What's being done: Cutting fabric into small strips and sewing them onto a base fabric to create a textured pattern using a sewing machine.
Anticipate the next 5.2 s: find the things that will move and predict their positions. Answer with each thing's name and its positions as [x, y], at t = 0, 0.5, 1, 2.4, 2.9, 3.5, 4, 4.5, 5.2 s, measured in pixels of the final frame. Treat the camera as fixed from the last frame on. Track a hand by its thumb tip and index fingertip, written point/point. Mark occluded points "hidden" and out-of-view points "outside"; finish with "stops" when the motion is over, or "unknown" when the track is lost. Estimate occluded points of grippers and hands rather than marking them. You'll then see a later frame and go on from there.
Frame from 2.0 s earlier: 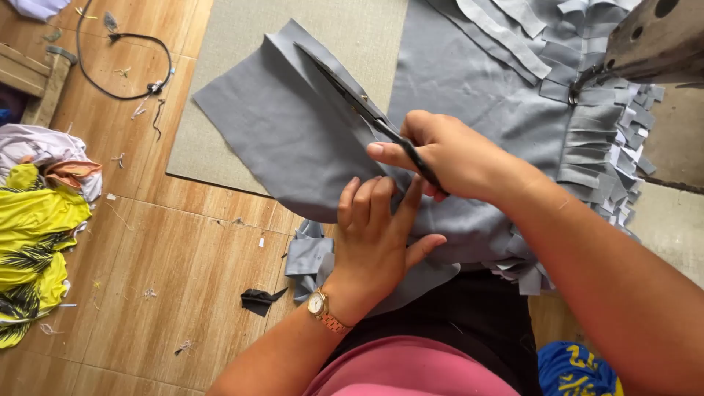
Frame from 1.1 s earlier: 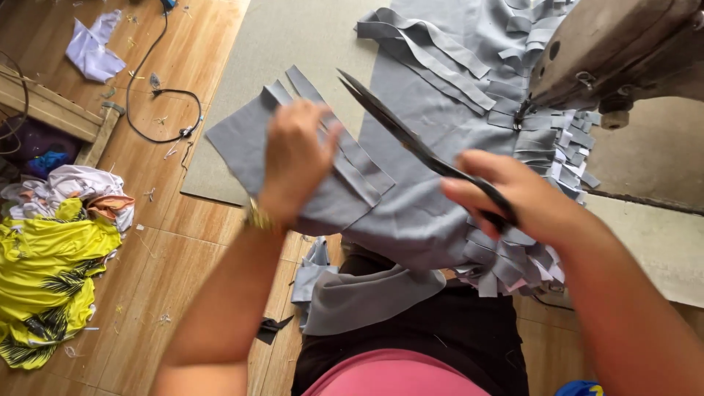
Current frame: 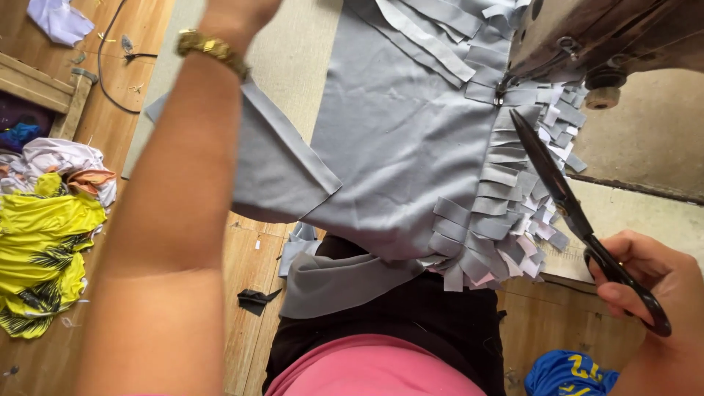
black tailor's scissors: [572, 211] [565, 213] [563, 214] [424, 223] [417, 217] [411, 197] [390, 175] [375, 152] [332, 112]
gray rectangular fabric piece: [264, 163] [261, 159] [293, 163] [275, 121] [272, 113] [281, 118] [279, 122] stops
right hand: [591, 285]/[592, 264] [582, 282]/[585, 263] [583, 283]/[590, 263] [456, 291]/[471, 299] [443, 280]/[461, 291] [437, 253]/[467, 271] [415, 237]/[450, 245] [403, 206]/[432, 215] [356, 154]/[386, 169]

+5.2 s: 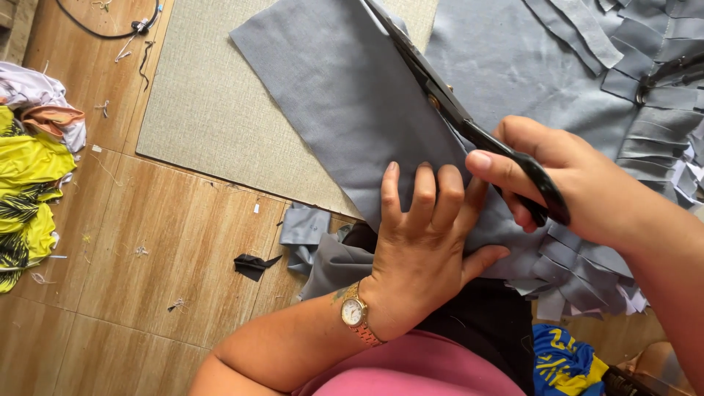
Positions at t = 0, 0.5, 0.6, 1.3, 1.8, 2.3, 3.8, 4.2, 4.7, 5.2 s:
black tailor's scissors: [443, 99] [418, 66] [415, 65] [561, 151] [669, 219] outside [506, 264] [495, 241] [479, 219] [482, 208]
narrow gray fabric strip: hidden hidden hidden [433, 67] [413, 71] hidden hidden hidden hidden hidden
left hand: [506, 251]/[480, 166] [506, 248]/[483, 168] [505, 249]/[483, 170] [473, 139]/[454, 101] outside outside [418, 237]/[420, 197] [419, 235]/[419, 195] [417, 235]/[417, 198] [469, 255]/[445, 189]
right hand: [471, 161]/[509, 185] [434, 118]/[477, 142] [433, 119]/[476, 138] [585, 220]/[614, 222] [695, 297]/[689, 274] outside [547, 355]/[543, 347] [525, 326]/[537, 325] [506, 296]/[526, 304] [514, 272]/[540, 302]

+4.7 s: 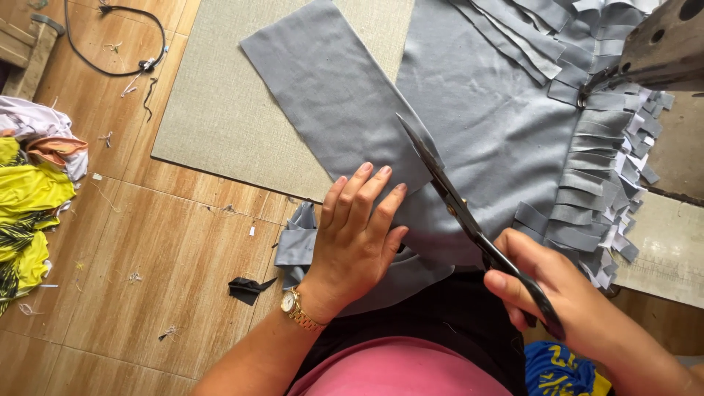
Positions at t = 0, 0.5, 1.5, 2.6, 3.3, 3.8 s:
black tailor's scissors: [460, 209] [460, 196] [407, 129] [423, 86] [633, 212] [609, 217]
gray rectangular fabric piece: [336, 101] [334, 105] [331, 101] [332, 103] [350, 139] [350, 139]
narrow gray fabric strip: hidden hidden hidden [397, 92] [456, 89] hidden
left hand: [405, 223]/[403, 188] [452, 239]/[426, 178] [467, 242]/[425, 175] [449, 213]/[421, 157] [428, 17]/[433, 3] outside
right hand: [488, 276]/[508, 285] [492, 249]/[517, 277] [417, 176]/[456, 191] [428, 114]/[460, 151] [669, 287]/[654, 274] [641, 289]/[639, 272]

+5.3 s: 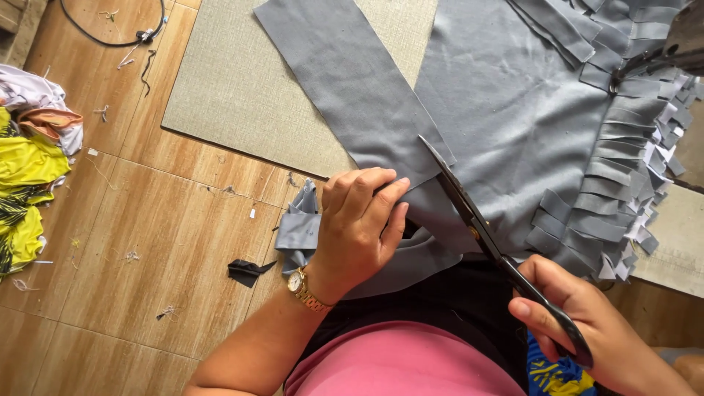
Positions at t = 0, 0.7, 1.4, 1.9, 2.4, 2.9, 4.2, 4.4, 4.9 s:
black tailor's scissors: [483, 233] [464, 194] [428, 146] [414, 116] [382, 70] [373, 48] [680, 197] [667, 192] [538, 262]
gray rectangular fabric piece: [352, 86] [342, 77] [333, 80] [334, 78] [327, 78] [328, 83] [321, 114] [317, 101] [335, 101]
left hand: [404, 203]/[405, 184] [421, 201]/[418, 177] [458, 215]/[432, 161] [461, 216]/[432, 157] [461, 215]/[434, 158] [460, 214]/[442, 158] outside outside [400, 208]/[393, 198]
right hand: [513, 303]/[529, 310] [492, 251]/[514, 271] [445, 207]/[473, 221] [426, 165]/[468, 180] [390, 119]/[431, 140] [384, 80]/[420, 103] [693, 270]/[676, 252] [676, 262]/[666, 247] [610, 353]/[570, 347]

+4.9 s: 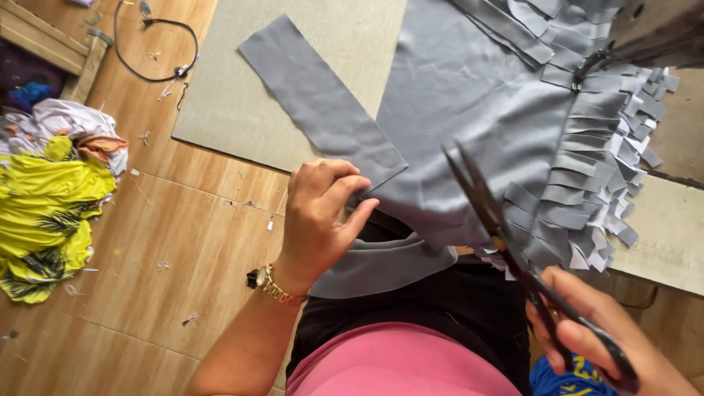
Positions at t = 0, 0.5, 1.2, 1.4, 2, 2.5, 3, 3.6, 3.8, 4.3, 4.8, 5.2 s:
black tailor's scissors: [506, 244] [452, 236] [432, 211] [426, 206] [405, 173] [371, 142] [344, 115] [323, 80] [325, 78] [400, 98] [666, 194] [662, 212]
gray rectangular fabric piece: [323, 108] [320, 101] [319, 100] [319, 98] [310, 97] [307, 97] [304, 96] [302, 89] [298, 88] [336, 136] stops
left hand: [375, 196]/[366, 186] [367, 194]/[364, 187] [367, 194]/[364, 188] [366, 194]/[364, 188] [387, 208]/[367, 164] [397, 211]/[375, 158] [395, 207]/[371, 165] [398, 204]/[379, 153] [398, 202]/[381, 153] [353, 123]/[344, 99] [307, 21]/[323, 23] [327, 38]/[321, 13]
right hand: [565, 323]/[543, 328] [481, 313]/[495, 308] [454, 273]/[479, 280] [446, 266]/[469, 276] [423, 224]/[456, 237] [390, 194]/[427, 205] [353, 159]/[393, 175] [328, 118]/[373, 132] [324, 117]/[365, 129] [429, 134]/[457, 167] outside/[684, 254] outside/[683, 270]

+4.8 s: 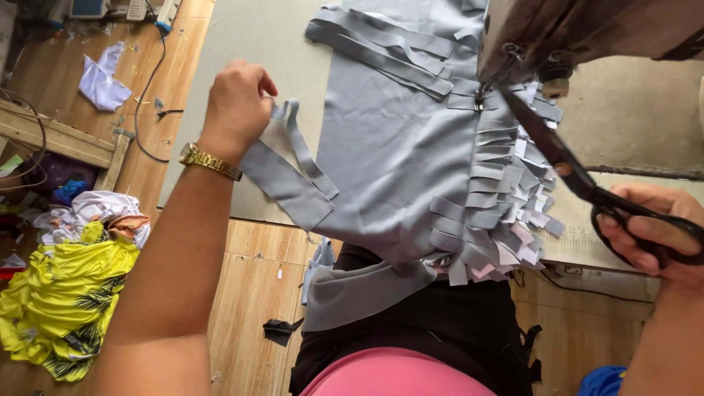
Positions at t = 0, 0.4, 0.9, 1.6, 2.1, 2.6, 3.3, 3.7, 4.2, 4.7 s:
black tailor's scissors: [574, 176] [573, 192] [572, 193] [581, 195] [494, 208] [393, 230] [383, 229] [372, 223] [359, 213] [346, 197]
gray rectangular fabric piece: [282, 181] [282, 181] [282, 181] [277, 175] [256, 144] [255, 142] stops
narrow gray fabric strip: [299, 145] [293, 145] [321, 117] [370, 66] stops
left hand: [257, 94]/[269, 93] [274, 103]/[268, 86] unknown
right hand: [625, 223]/[609, 227] [633, 245]/[610, 243] [633, 249]/[611, 244] [634, 250]/[613, 245] [533, 275]/[538, 269] [426, 279]/[445, 292] [407, 284]/[432, 282] [393, 274]/[418, 280] [381, 257]/[411, 264] [371, 232]/[403, 243]

